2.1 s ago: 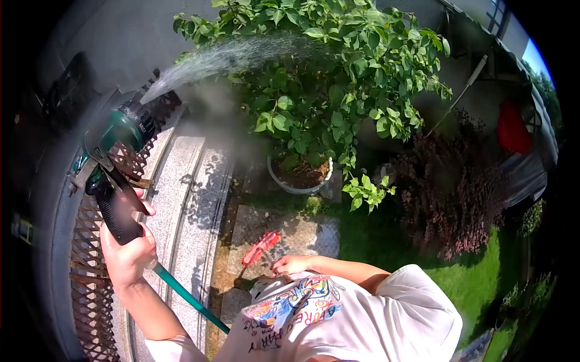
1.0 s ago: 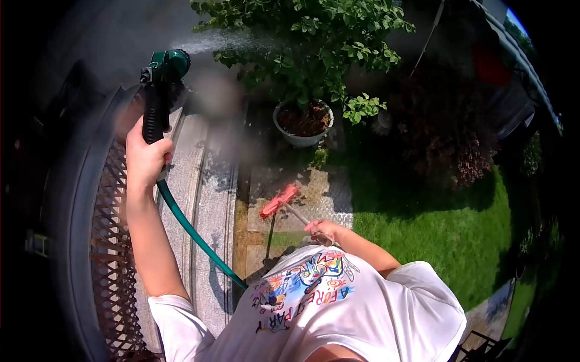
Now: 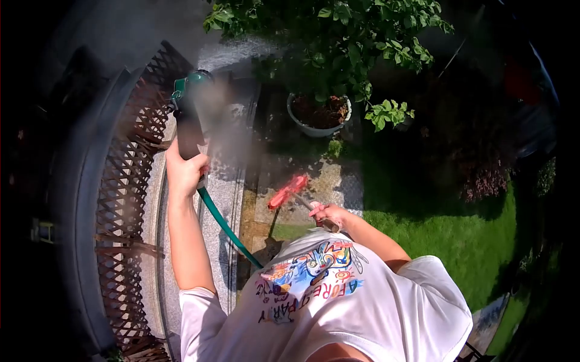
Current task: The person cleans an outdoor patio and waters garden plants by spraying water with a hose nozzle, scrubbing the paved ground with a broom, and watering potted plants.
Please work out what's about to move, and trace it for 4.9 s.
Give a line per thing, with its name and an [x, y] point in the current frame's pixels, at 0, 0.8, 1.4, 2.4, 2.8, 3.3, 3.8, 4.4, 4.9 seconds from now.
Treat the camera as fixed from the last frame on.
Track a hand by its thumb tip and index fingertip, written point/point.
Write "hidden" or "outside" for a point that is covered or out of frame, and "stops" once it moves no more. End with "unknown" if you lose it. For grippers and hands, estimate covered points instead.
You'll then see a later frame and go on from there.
green and black hose spray nozzle: [187, 109] [213, 104] [305, 144] [224, 196] [256, 165] [198, 102] hidden hidden hidden
red broom with wooden handle: [291, 194] [294, 192] [321, 195] [304, 196] [306, 196] [316, 195] [339, 193] [365, 174] [376, 167]
left hand: [205, 156]/[203, 140] [231, 160]/[229, 141] [286, 197]/[282, 171] [244, 216]/[236, 201] [254, 209]/[246, 187] [220, 176]/[214, 146] outside unknown
right hand: [316, 220]/[310, 215] [323, 220]/[319, 215] [338, 241]/[333, 236] [323, 236]/[320, 233] [321, 234]/[317, 231] [321, 231]/[320, 229] [329, 216]/[327, 214] [361, 186]/[360, 185] [371, 183]/[367, 184]

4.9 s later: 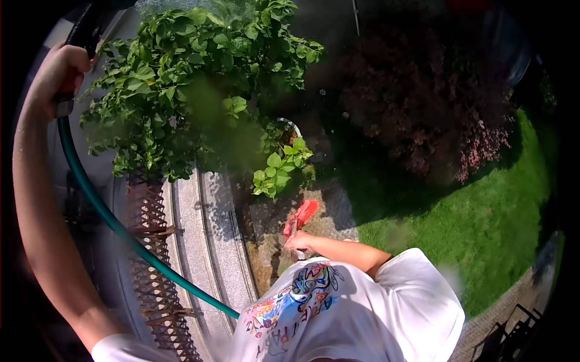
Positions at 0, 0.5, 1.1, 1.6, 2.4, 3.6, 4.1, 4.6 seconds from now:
green and black hose spray nozzle: [87, 25] [108, 50] [141, 166] [229, 217] [257, 240] [245, 249] [233, 259] [225, 286]
red broom with wooden handle: [300, 220] [302, 220] [301, 219] [299, 215] [249, 270] stops
left hand: [87, 60]/[91, 57] [106, 89]/[110, 80] [150, 225]/[147, 205] [233, 247]/[225, 230] [273, 267]/[264, 256] [269, 272]/[259, 264] [238, 280]/[225, 266] [240, 301]/[225, 291]
right hand: [286, 248]/[285, 248] [292, 251]/[291, 251] [296, 259]/[295, 258] [298, 256]/[297, 255] [264, 201]/[237, 219] [239, 208]/[216, 217] [205, 236]/[208, 237] [213, 261]/[198, 262]

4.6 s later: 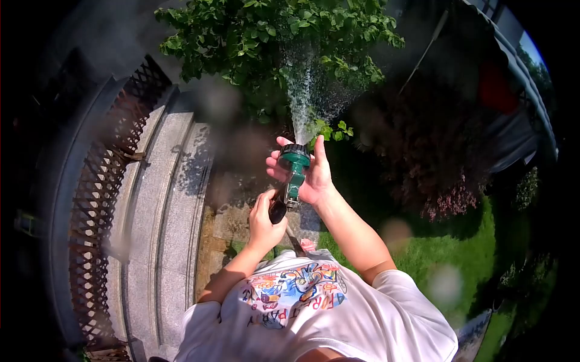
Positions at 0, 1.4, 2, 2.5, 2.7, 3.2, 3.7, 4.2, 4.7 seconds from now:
green and black hose spray nozzle: [292, 179] [208, 200] [211, 228] [203, 191] [202, 184] [182, 177] [182, 190] [198, 185] [190, 185]
left hand: [280, 212]/[274, 192] [218, 236]/[206, 218] [230, 256]/[221, 244] [211, 220]/[202, 204] [208, 219]/[202, 201] [200, 207]/[191, 191] [196, 218]/[186, 202] [203, 208]/[195, 192] [214, 213]/[206, 202]
right hand: [324, 136]/[280, 140] [220, 165]/[177, 182] [197, 202]/[194, 217] [192, 155]/[196, 170] [196, 150]/[200, 162] [175, 141]/[166, 155] [171, 161]/[168, 170] [177, 155]/[186, 159] [170, 157]/[174, 161]

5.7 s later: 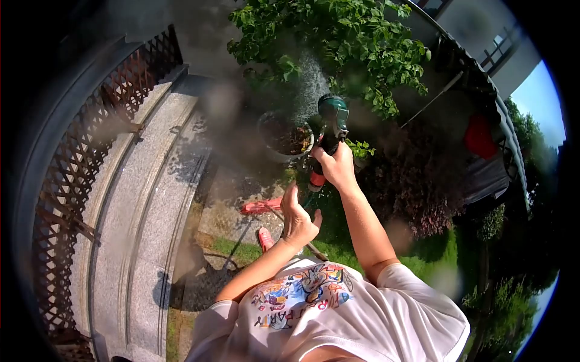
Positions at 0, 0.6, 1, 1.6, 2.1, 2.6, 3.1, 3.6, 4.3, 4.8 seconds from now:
green and black hose spray nozzle: [333, 127] [329, 92] [305, 94] [464, 169] [459, 193] [430, 171] [453, 196] [455, 207] [395, 206] [340, 194]
red broom with wooden handle: [265, 207] [261, 208] [258, 210] [263, 224] [268, 226] [284, 224] [313, 220] [332, 216] [332, 214] [325, 203]
left hand: [316, 211]/[296, 186] [327, 273]/[335, 270] [315, 269]/[320, 269] [300, 284]/[308, 282] [306, 286]/[309, 286] [308, 285]/[310, 280] [340, 279]/[338, 275] [354, 282]/[352, 277] [354, 281]/[353, 276] [349, 260]/[349, 255]
right hand: [317, 151]/[319, 147] [316, 107]/[317, 109] [302, 130]/[303, 124] [437, 175]/[439, 163] [441, 202]/[441, 191] [414, 178]/[416, 174] [437, 201]/[439, 196] [441, 210]/[443, 203] [383, 216]/[384, 210] [330, 210]/[330, 210]

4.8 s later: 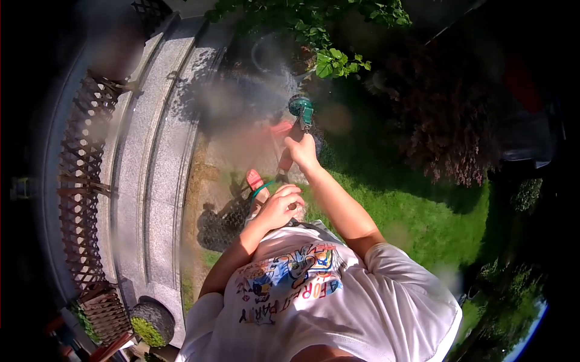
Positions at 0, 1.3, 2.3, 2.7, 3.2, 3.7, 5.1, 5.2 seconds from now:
green and black hose spray nozzle: [300, 119] [290, 63] [296, 57] [296, 58] [305, 64] [346, 80] [350, 66] [351, 66]
red broom with wooden handle: [276, 132] [209, 74] [218, 59] [229, 53] [260, 68] [310, 82] [335, 78] [335, 77]
left hand: [301, 210]/[302, 203] [229, 108]/[245, 92] [247, 71]/[251, 69] [229, 71]/[234, 64] [250, 91]/[253, 85] [306, 100]/[310, 91] [334, 95]/[332, 95] [332, 95]/[332, 96]
right hand: [285, 141]/[287, 141] [279, 64]/[277, 64] [286, 57]/[283, 57] [285, 62]/[284, 63] [292, 67]/[289, 69] [330, 73]/[326, 74] [341, 68]/[340, 72] [340, 68]/[339, 72]

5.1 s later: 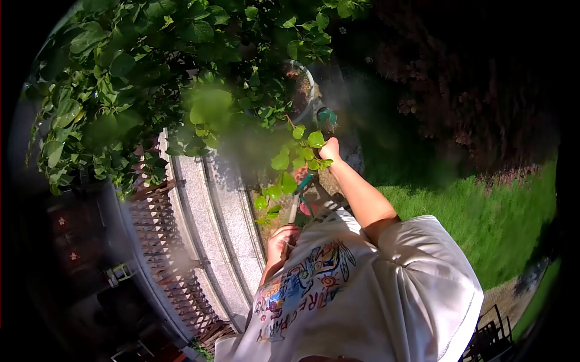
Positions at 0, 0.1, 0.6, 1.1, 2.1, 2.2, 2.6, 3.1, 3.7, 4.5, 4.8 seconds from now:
red broom with wooden handle: [295, 199] [296, 197] [298, 181] [289, 198] [274, 212] [273, 211] [273, 210] [276, 208] [282, 201] [291, 201] [292, 200]
left hand: [296, 236]/[297, 232] [294, 236]/[298, 231] [296, 243]/[300, 237] [297, 254]/[299, 248] [293, 248]/[298, 246] [295, 248]/[298, 245] [296, 247]/[298, 243] [296, 245]/[298, 243] [299, 248]/[300, 242] stops
right hand: [314, 139]/[317, 140] [313, 139]/[317, 140] [312, 140]/[314, 141] [310, 143]/[312, 144] [305, 147]/[307, 148] [306, 147]/[307, 148] [307, 148]/[309, 149] [306, 148]/[307, 149] stops

